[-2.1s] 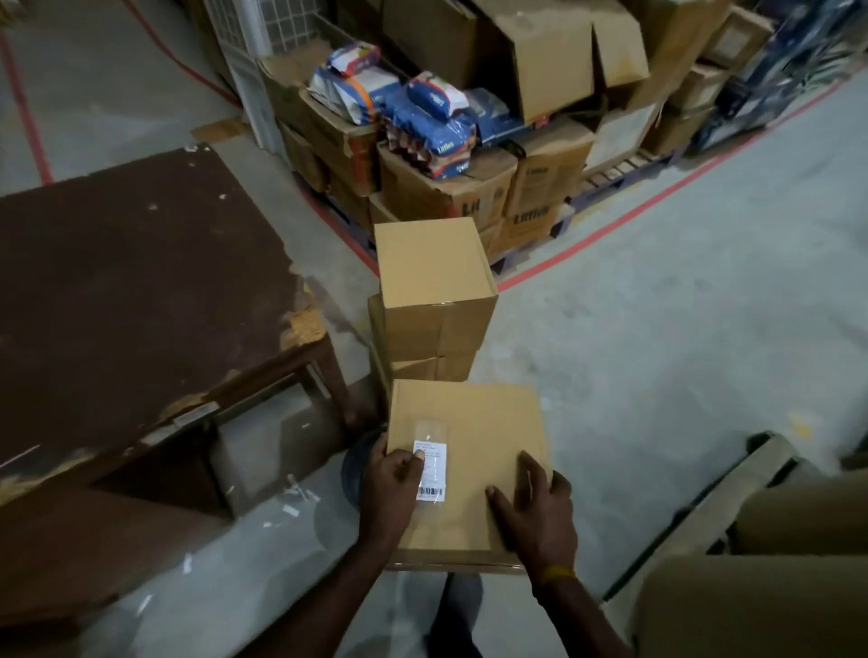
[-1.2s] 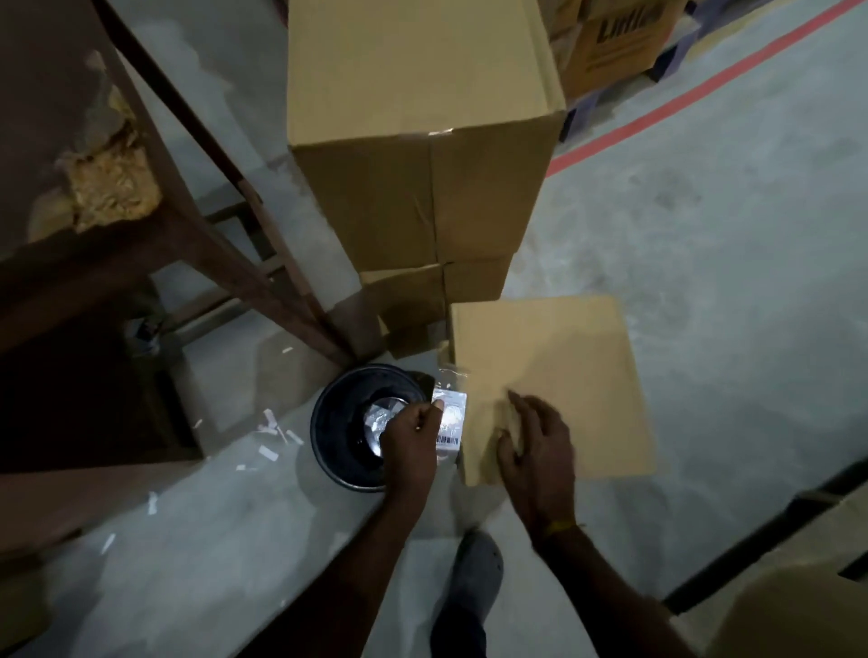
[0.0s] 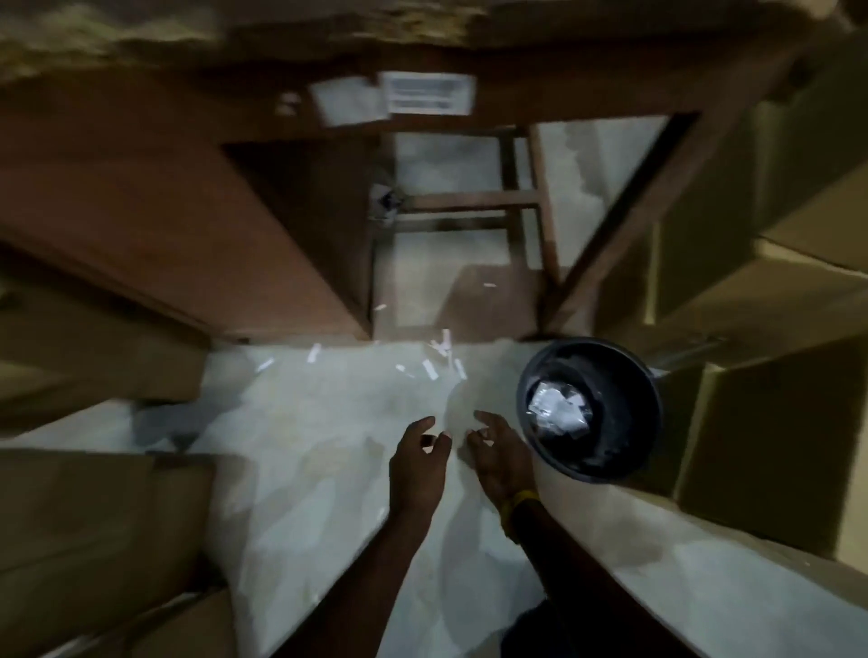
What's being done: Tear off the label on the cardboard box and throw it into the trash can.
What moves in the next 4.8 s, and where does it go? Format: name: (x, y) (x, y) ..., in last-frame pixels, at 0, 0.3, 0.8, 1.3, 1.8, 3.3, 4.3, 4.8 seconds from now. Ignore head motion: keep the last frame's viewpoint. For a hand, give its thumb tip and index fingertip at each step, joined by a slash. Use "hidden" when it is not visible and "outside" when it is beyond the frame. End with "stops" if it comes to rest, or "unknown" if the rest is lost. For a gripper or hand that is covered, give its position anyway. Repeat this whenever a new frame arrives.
brown cardboard box: (88, 350) (88, 350) (88, 350) outside outside outside outside hidden
left hand: (448, 433)/(439, 421) (237, 507)/(229, 484) outside outside outside unknown
right hand: (468, 436)/(472, 418) (260, 484)/(264, 457) outside outside outside unknown

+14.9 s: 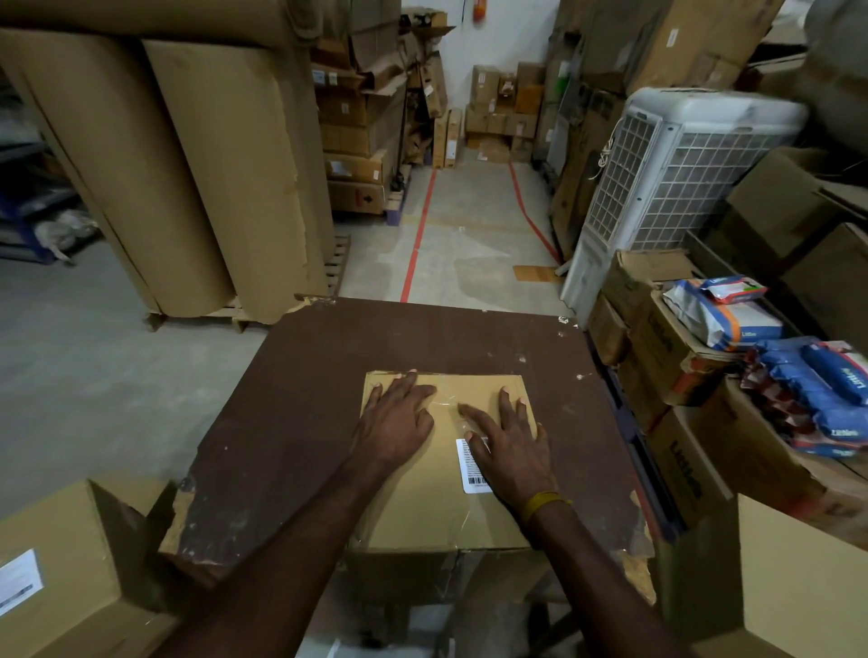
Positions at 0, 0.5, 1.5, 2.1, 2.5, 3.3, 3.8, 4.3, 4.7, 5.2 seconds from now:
white barcode label with clear tape: (475, 465) (475, 465) (480, 465) (485, 459) (490, 462) (491, 455) (456, 400) (441, 403) stops
left hand: (423, 409)/(431, 381) (423, 409)/(430, 380) (422, 410)/(430, 383) (462, 432)/(464, 414) (484, 452)/(483, 445) (483, 445)/(485, 444) (448, 394)/(451, 390) (438, 393)/(443, 385) stops
right hand: (473, 433)/(466, 403) (474, 433)/(471, 414) (473, 417)/(470, 423) (491, 410)/(487, 415) (503, 407)/(497, 376) (518, 444)/(499, 433) (499, 452)/(491, 434) (474, 477)/(478, 430) (465, 494)/(473, 442) (458, 493)/(468, 439)

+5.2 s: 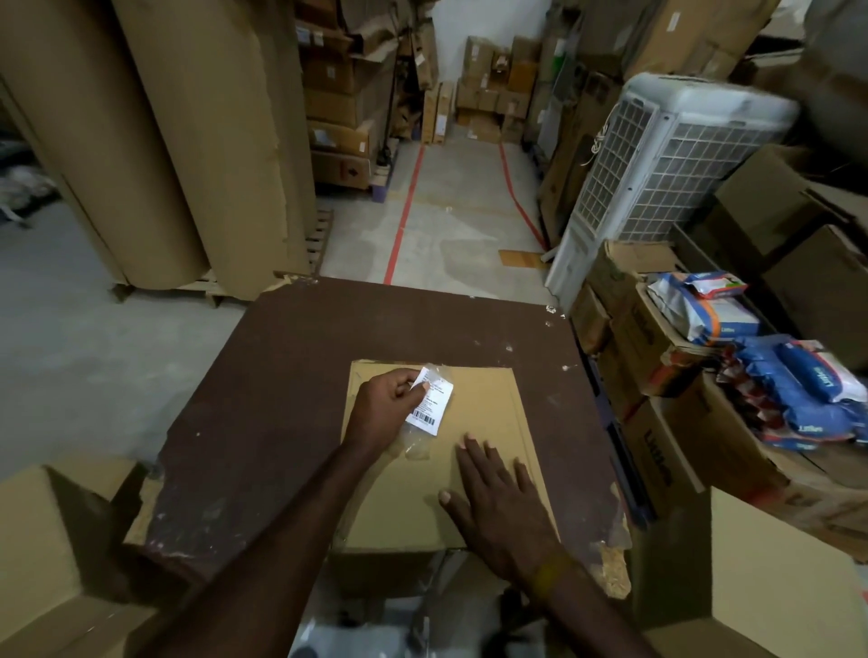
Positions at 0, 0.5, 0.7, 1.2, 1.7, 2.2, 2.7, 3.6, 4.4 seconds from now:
right hand: (449, 497)/(458, 436) (438, 499)/(454, 438) (430, 459)/(454, 411) (435, 462)/(457, 414) (437, 467)/(455, 416) (433, 476)/(450, 421) (443, 499)/(456, 436) (431, 465)/(453, 414) (445, 547)/(456, 471)

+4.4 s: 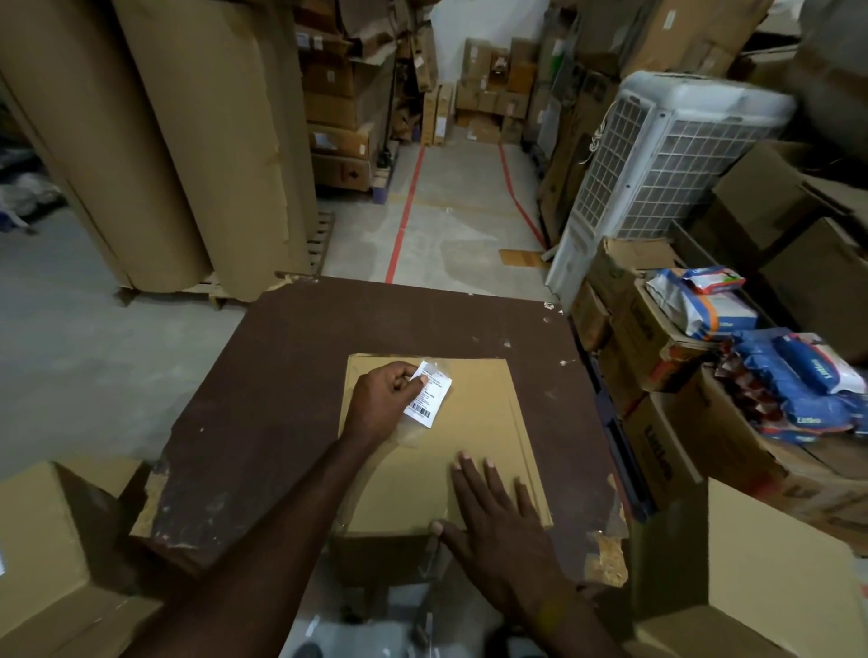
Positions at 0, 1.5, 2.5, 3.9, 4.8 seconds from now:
right hand: (439, 527)/(451, 458) (429, 471)/(452, 421) (428, 470)/(451, 419) (430, 511)/(444, 446) (421, 497)/(445, 433)

